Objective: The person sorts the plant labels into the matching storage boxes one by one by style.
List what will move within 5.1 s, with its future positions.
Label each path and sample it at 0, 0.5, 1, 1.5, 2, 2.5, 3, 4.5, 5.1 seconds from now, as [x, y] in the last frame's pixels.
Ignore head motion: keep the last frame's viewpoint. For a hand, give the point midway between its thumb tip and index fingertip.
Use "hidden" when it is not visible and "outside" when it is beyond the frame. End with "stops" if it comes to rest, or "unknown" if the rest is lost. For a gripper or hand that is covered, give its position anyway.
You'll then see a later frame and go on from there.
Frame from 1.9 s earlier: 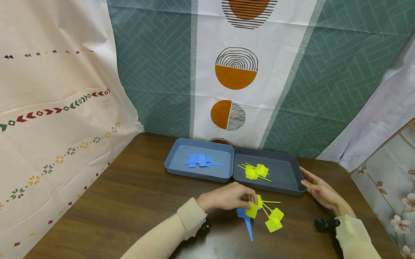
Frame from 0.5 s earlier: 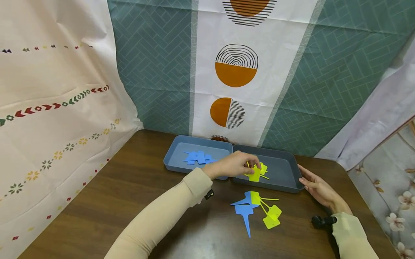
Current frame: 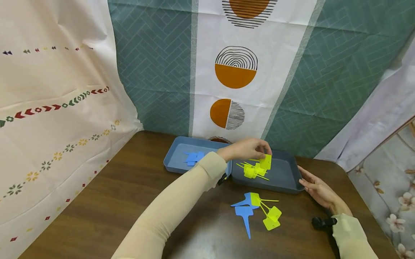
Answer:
yellow plant tag with thin stem: [265, 162] [266, 156] [267, 157] [261, 170] [261, 170] [261, 170] hidden hidden hidden
left hand: [267, 157] [268, 152] [269, 153] [267, 153] [266, 158] [262, 164] [257, 178] [242, 207] [238, 205]

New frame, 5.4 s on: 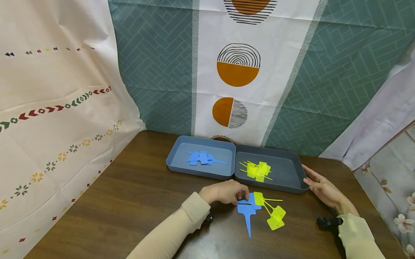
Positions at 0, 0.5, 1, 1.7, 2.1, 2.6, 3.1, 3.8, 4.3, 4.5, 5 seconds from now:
blue T-shaped plant label: [252, 201] [250, 200] [252, 200] [253, 199] [253, 193] [243, 172] [224, 157] [214, 147] [211, 152] [210, 153] [204, 162]
left hand: [240, 202] [238, 199] [238, 196] [241, 197] [241, 192] [231, 173] [213, 160] [203, 146] stops

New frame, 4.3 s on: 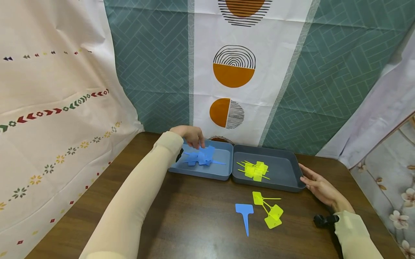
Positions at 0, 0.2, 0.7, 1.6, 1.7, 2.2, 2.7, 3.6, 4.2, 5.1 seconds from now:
blue T-shaped plant label: [207, 152] [206, 153] [201, 162] stops
blue T-shaped plant label: [245, 214] [245, 214] [245, 214] [245, 214] [245, 214] [245, 214] [245, 214] [245, 213] [244, 213] [244, 202]
left hand: [199, 148] [198, 148] [198, 145] [222, 154] [225, 159] [238, 178] [247, 198] [247, 215] [243, 213] [245, 201]

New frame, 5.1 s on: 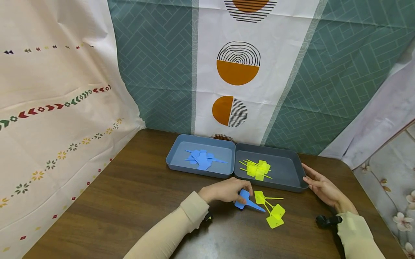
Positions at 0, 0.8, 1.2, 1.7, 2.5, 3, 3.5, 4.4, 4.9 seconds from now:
blue T-shaped plant label: [246, 201] [231, 169] [214, 152] [206, 150] [205, 163] stops
left hand: [247, 200] [232, 170] [216, 154] [207, 149] [205, 144] [218, 153] [232, 166] [259, 196] [265, 204]

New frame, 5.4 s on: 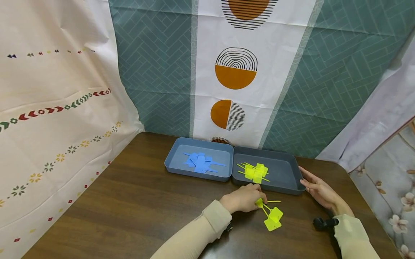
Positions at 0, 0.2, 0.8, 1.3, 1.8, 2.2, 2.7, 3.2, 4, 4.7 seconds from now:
yellow plant tag with thin stem: [259, 202] [260, 202] [257, 201] [253, 188] [250, 181] [249, 175] [250, 165] [252, 157] [247, 173] hidden
left hand: [261, 208] [260, 208] [260, 202] [256, 189] [253, 180] [252, 172] [252, 163] [256, 155] [258, 153] [264, 167]

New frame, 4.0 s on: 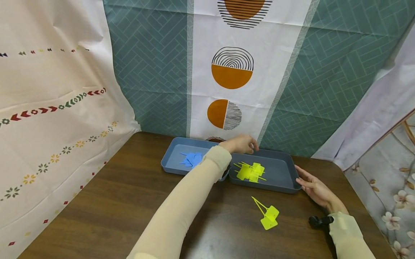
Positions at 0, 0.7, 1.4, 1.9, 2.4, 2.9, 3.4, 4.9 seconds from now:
yellow plant tag with thin stem: [272, 212] [272, 212] [272, 212] [272, 212] [274, 211] [274, 212] [267, 198] [262, 159]
left hand: [254, 153] [261, 166] [273, 202] [275, 217] [275, 218] [277, 214] [271, 196] [265, 156]

